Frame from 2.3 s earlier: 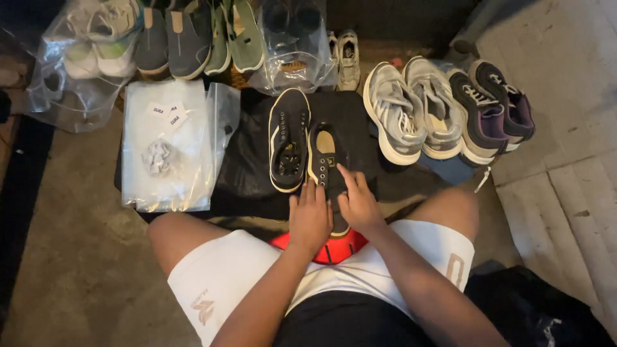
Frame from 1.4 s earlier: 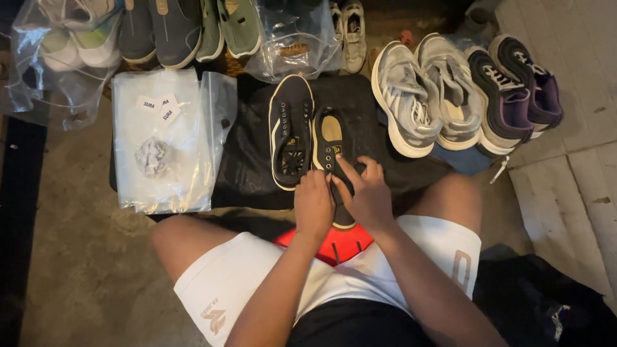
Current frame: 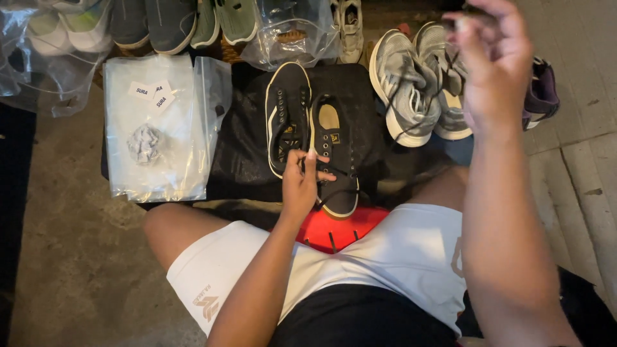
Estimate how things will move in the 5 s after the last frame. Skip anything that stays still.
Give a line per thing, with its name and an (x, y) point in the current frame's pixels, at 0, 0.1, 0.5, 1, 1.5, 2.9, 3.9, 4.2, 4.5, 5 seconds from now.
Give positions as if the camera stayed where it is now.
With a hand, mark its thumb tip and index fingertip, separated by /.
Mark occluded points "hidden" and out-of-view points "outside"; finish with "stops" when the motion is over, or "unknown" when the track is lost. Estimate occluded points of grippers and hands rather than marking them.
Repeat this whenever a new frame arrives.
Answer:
black shoelace: (361, 178) (361, 174) (334, 160) (334, 158) (351, 159) (339, 175) (349, 176) (342, 175) (340, 173) (334, 169)
left hand: (312, 154)/(312, 164) (313, 154)/(314, 163) (314, 144)/(320, 148) (333, 174)/(320, 146) (346, 167)/(349, 164) (296, 165)/(328, 168) (332, 176)/(331, 152) (324, 167)/(330, 150) (316, 160)/(321, 146) (311, 157)/(309, 146)
right hand: (458, 24)/(474, 5) (431, 46)/(443, 8) (337, 176)/(336, 158) (346, 155)/(341, 153) (351, 158)/(342, 147) (347, 186)/(357, 189) (406, 154)/(412, 138) (352, 178)/(350, 159) (344, 184)/(358, 152) (348, 184)/(355, 154)

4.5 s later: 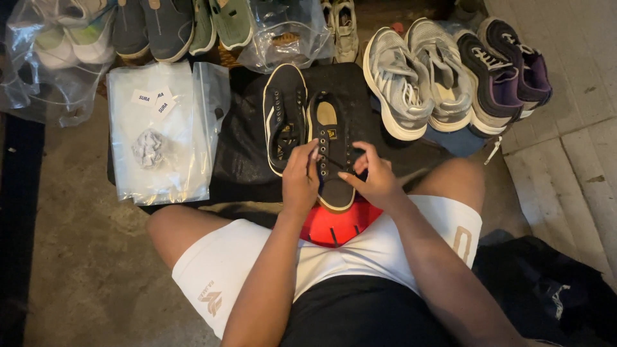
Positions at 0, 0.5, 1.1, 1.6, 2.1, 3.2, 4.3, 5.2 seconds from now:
black shoelace: (337, 166) (332, 162) (328, 161) (329, 163) (329, 161) (363, 156) (336, 168) (338, 166)
left hand: (313, 154)/(317, 140) (308, 150)/(306, 140) (292, 147)/(290, 142) (292, 148)/(293, 144) (293, 149)/(295, 146) (311, 155)/(313, 151) (329, 162)/(325, 155) (337, 166)/(339, 156)
right hand: (342, 177)/(355, 145) (347, 177)/(352, 148) (348, 177)/(345, 152) (344, 197)/(345, 171) (355, 185)/(349, 179) (390, 75)/(387, 61) (338, 173)/(336, 170) (341, 170)/(338, 169)

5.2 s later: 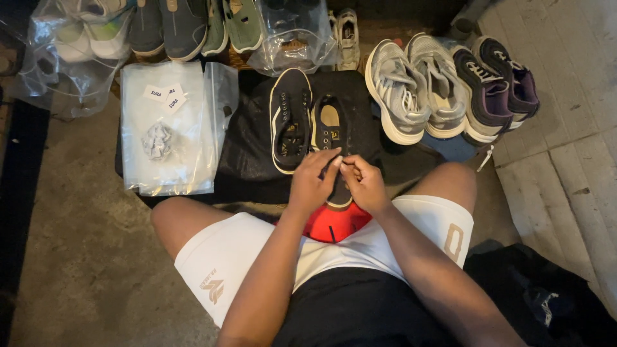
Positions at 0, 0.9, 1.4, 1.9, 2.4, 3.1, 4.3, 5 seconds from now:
black canvas sneaker with tan insole: (333, 148) (333, 149) (334, 149) (334, 149) (335, 150) (333, 151) (335, 126) (336, 130)
black shoelace: (340, 162) (337, 170) (344, 164) (336, 166) (352, 167) (337, 167) (335, 156) (344, 148)
left hand: (340, 161)/(342, 152) (341, 172)/(344, 166) (339, 163)/(341, 163) (321, 151)/(321, 157) (334, 157)/(328, 164) (314, 145)/(319, 159) (327, 149)/(332, 161) (304, 142)/(311, 156)
right hand: (342, 167)/(340, 166) (335, 174)/(334, 165) (342, 175)/(354, 155) (343, 173)/(353, 154) (383, 144)/(391, 135) (342, 172)/(357, 168) (356, 139)/(356, 115) (381, 130)/(376, 141)

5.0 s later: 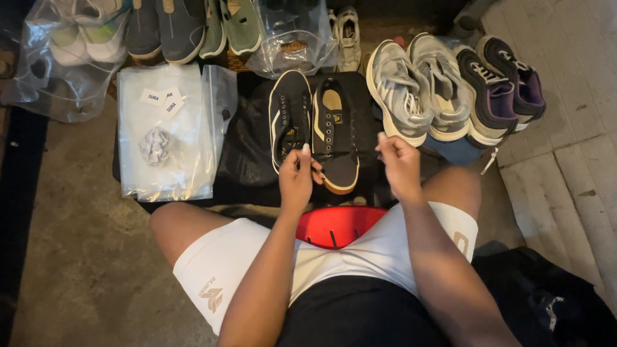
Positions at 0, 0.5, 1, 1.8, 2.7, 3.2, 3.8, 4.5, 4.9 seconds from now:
black canvas sneaker with tan insole: (336, 135) (336, 135) (339, 139) (341, 141) (344, 149) stops
black shoelace: (345, 154) (338, 159) (336, 163) (337, 157) (342, 160) (351, 158) (374, 156) (347, 98) (357, 81)
left hand: (304, 149)/(312, 163) (312, 163)/(318, 165) (322, 165)/(330, 160) (324, 151)/(327, 154) (318, 165)/(327, 166) (318, 163)/(326, 167) (354, 121)/(350, 139) (314, 73)/(322, 98) (336, 54)/(342, 85)
right hand: (383, 136)/(378, 147) (368, 153)/(357, 138) (345, 162)/(342, 146) (343, 155)/(345, 152) (366, 156)/(360, 146) (400, 135)/(394, 128) (400, 85)/(395, 70) (377, 90)/(372, 60) (377, 83)/(371, 50)

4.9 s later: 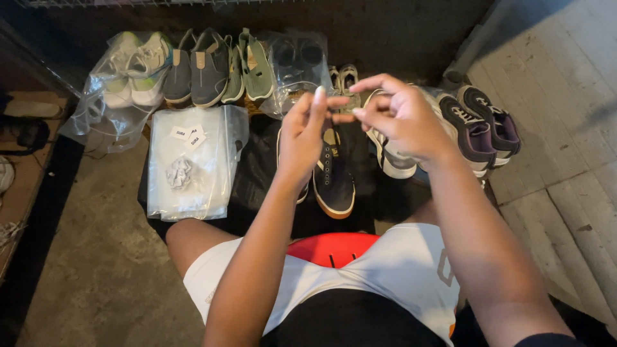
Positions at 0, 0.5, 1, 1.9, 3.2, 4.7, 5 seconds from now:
black shoelace: (340, 113) (335, 106) (336, 110) (356, 116) (338, 142) (337, 131) (345, 136)
left hand: (323, 93)/(329, 115) (309, 88)/(315, 114) (312, 71)/(327, 96) (320, 88)/(344, 99) (325, 101)/(343, 124) (320, 110)/(324, 140) (339, 118)/(340, 145)
right hand: (355, 115)/(351, 92) (355, 89)/(353, 67) (354, 95)/(368, 67) (380, 102)/(386, 89) (336, 127)/(359, 81) (346, 121)/(356, 118) (349, 113)/(359, 113)

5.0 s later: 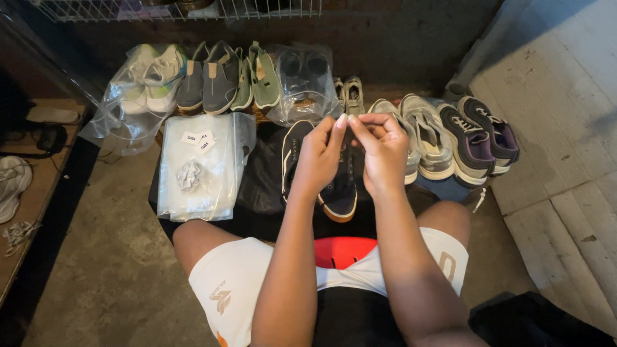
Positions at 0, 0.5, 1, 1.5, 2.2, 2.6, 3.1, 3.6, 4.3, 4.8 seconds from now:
black shoelace: (347, 140) (348, 145) (346, 145) (344, 157) (347, 152) (344, 154) (342, 153) (339, 159) (344, 183) (342, 189)
left hand: (341, 122)/(342, 147) (336, 121)/(346, 144) (347, 127)/(334, 135) (341, 126)/(335, 138) (347, 126)/(346, 118) (344, 132)/(344, 124) (340, 132)/(335, 123) (324, 125)/(325, 124) (277, 121)/(281, 123) (322, 145)/(324, 158)
right hand: (351, 119)/(360, 119) (364, 119)/(370, 120) (352, 127)/(357, 123) (343, 134)/(345, 134) (351, 128)/(353, 127) (347, 131)/(350, 133) (338, 138)/(340, 127) (345, 127)/(343, 147) (358, 133)/(358, 149) (342, 145)/(342, 146)

